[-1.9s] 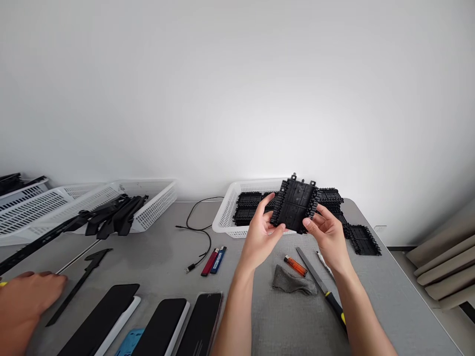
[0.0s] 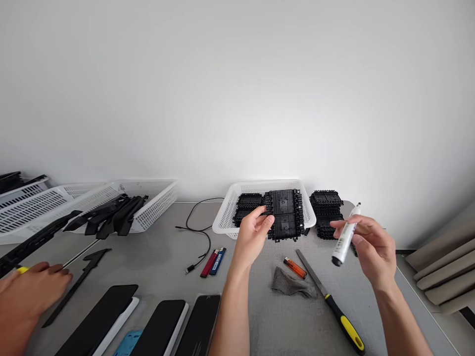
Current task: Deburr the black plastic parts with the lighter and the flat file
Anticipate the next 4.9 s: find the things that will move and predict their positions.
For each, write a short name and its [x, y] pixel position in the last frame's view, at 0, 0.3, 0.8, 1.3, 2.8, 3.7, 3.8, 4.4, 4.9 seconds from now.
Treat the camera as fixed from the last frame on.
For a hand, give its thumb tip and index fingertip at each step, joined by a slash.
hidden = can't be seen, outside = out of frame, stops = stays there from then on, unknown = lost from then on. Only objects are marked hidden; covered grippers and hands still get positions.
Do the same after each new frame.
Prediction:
black ribbed plastic tray part: [284, 215] [285, 217] [289, 217] [288, 216] [291, 219] [296, 228] [296, 229] [298, 229] [291, 221]
white marker pen: [347, 234] [343, 222] [315, 226] [312, 224] [319, 245] [329, 238] [326, 237] [323, 233] [345, 230]
left hand: [275, 214]/[268, 206] [276, 216]/[268, 207] [280, 217]/[271, 207] [282, 218]/[274, 209] [282, 218]/[274, 209] [287, 222]/[279, 214] [289, 224]/[281, 215] [290, 226]/[284, 215] [280, 218]/[272, 210]
right hand: [348, 234]/[344, 225] [323, 226]/[317, 227] [300, 230]/[297, 236] [298, 229]/[296, 235] [303, 236]/[299, 236] [315, 229]/[309, 221] [314, 228]/[308, 220] [311, 229]/[305, 214] [328, 230]/[326, 215]

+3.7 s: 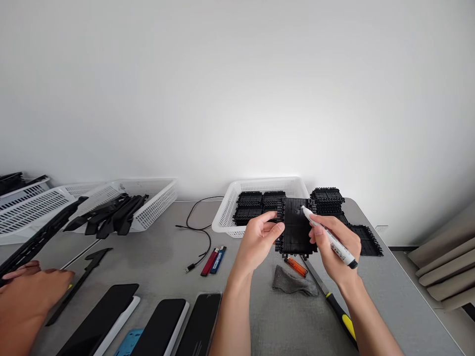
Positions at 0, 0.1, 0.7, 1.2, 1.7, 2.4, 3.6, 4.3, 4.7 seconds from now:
black ribbed plastic tray part: [295, 226] [296, 227] [298, 228] [290, 220] [303, 228] [287, 259] [252, 194] stops
white marker pen: [330, 237] [326, 236] [323, 232] [346, 229] [336, 261] [348, 292] stops
left hand: [286, 221]/[278, 212] [288, 223]/[280, 213] [290, 225]/[283, 214] [279, 217]/[271, 209] [293, 225]/[288, 212] [284, 237]/[289, 234] [247, 194]/[242, 193] [216, 257]/[216, 242] [216, 337]/[207, 312]
right hand: [315, 228]/[309, 220] [314, 227]/[307, 218] [311, 228]/[304, 213] [328, 229]/[326, 213] [338, 274]/[327, 266] [308, 247]/[304, 251] [254, 193]/[259, 193] [277, 212]/[273, 208] [350, 296]/[339, 287]

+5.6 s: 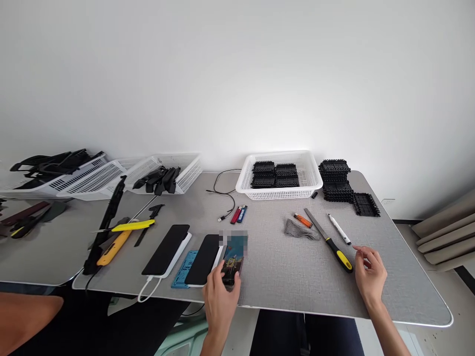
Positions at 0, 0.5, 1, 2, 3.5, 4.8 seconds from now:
black ribbed plastic tray part: [366, 205] [366, 205] [366, 205] [366, 205] [366, 205] [376, 202]
left hand: [237, 272]/[226, 260] [238, 264]/[227, 253] [235, 273]/[227, 264] [237, 270]/[223, 261] [242, 251]/[223, 243] [260, 259]/[259, 245]
right hand: [358, 252]/[352, 249] [354, 251]/[348, 248] [353, 250]/[347, 248] [353, 250]/[347, 248] [353, 249]/[347, 248] [358, 208]/[385, 204]

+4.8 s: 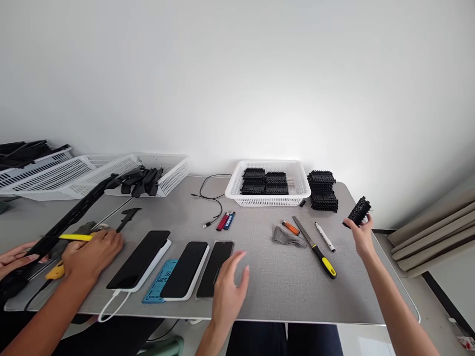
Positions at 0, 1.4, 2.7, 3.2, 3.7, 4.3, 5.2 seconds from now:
black ribbed plastic tray part: [358, 212] [285, 182] [285, 180] [284, 181] [293, 185] [296, 189] [292, 186]
orange lighter: [290, 227] [316, 183] [310, 183] [308, 187] [283, 202] [284, 202] [290, 197]
left hand: [248, 267]/[248, 253] [272, 181]/[270, 187] [271, 183]/[271, 181] [272, 186]/[270, 184] [278, 190]/[275, 189] [278, 193]/[278, 192] [277, 191]/[273, 190]
right hand: [343, 216]/[366, 214] [309, 182]/[311, 188] [302, 181]/[305, 186] [309, 181]/[306, 193] [281, 195]/[283, 205] [283, 193]/[284, 204] [291, 191]/[292, 200]

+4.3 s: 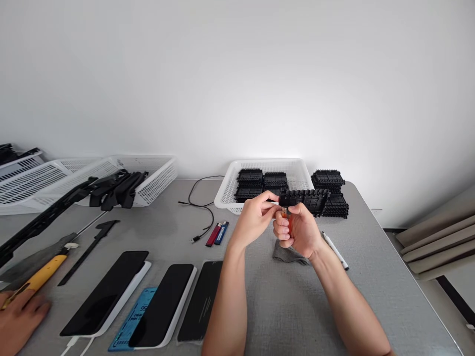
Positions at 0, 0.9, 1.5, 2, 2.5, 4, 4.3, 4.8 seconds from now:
black ribbed plastic tray part: [304, 202] [297, 198] [289, 196] [297, 197] [296, 197] [287, 198] [294, 198] [297, 198]
orange lighter: [288, 222] [296, 214] [313, 205] [299, 212] [292, 219] [308, 211] [298, 215] [300, 213]
left hand: [279, 207]/[279, 206] [278, 204]/[273, 203] [272, 201]/[267, 200] [277, 204]/[275, 201] [277, 202]/[276, 200] [278, 202]/[279, 191] [282, 207]/[286, 193] [286, 209]/[289, 195]
right hand: [287, 210]/[288, 223] [297, 205]/[298, 216] [316, 198]/[316, 208] [301, 202]/[302, 213] [288, 204]/[290, 218] [306, 199]/[304, 214] [293, 204]/[295, 217] [297, 204]/[298, 214]

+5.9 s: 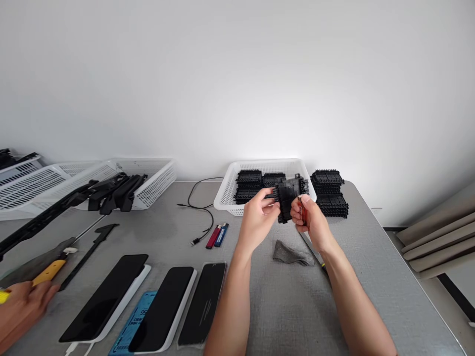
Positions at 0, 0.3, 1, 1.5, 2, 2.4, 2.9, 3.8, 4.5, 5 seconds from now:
black ribbed plastic tray part: [289, 197] [278, 187] [296, 197] [303, 193] [311, 198] [310, 199] [297, 197] [300, 196] [297, 192] [298, 191]
orange lighter: [303, 212] [316, 196] [331, 193] [293, 222] [293, 219] [294, 217] [309, 208] [303, 211] [314, 205] [334, 196]
left hand: [280, 203]/[280, 193] [273, 200]/[262, 190] [285, 206]/[283, 196] [284, 208]/[288, 196] [284, 211]/[293, 205] [285, 211]/[294, 206] [282, 206]/[283, 198] [283, 207]/[286, 200] [283, 203]/[283, 195] [292, 215]/[281, 191]
right hand: [298, 196]/[300, 212] [299, 194]/[308, 192] [317, 189]/[321, 188] [290, 202]/[291, 224] [292, 205]/[294, 224] [294, 206]/[297, 222] [310, 199]/[312, 213] [304, 201]/[306, 215] [301, 199]/[309, 212] [317, 187]/[322, 193]

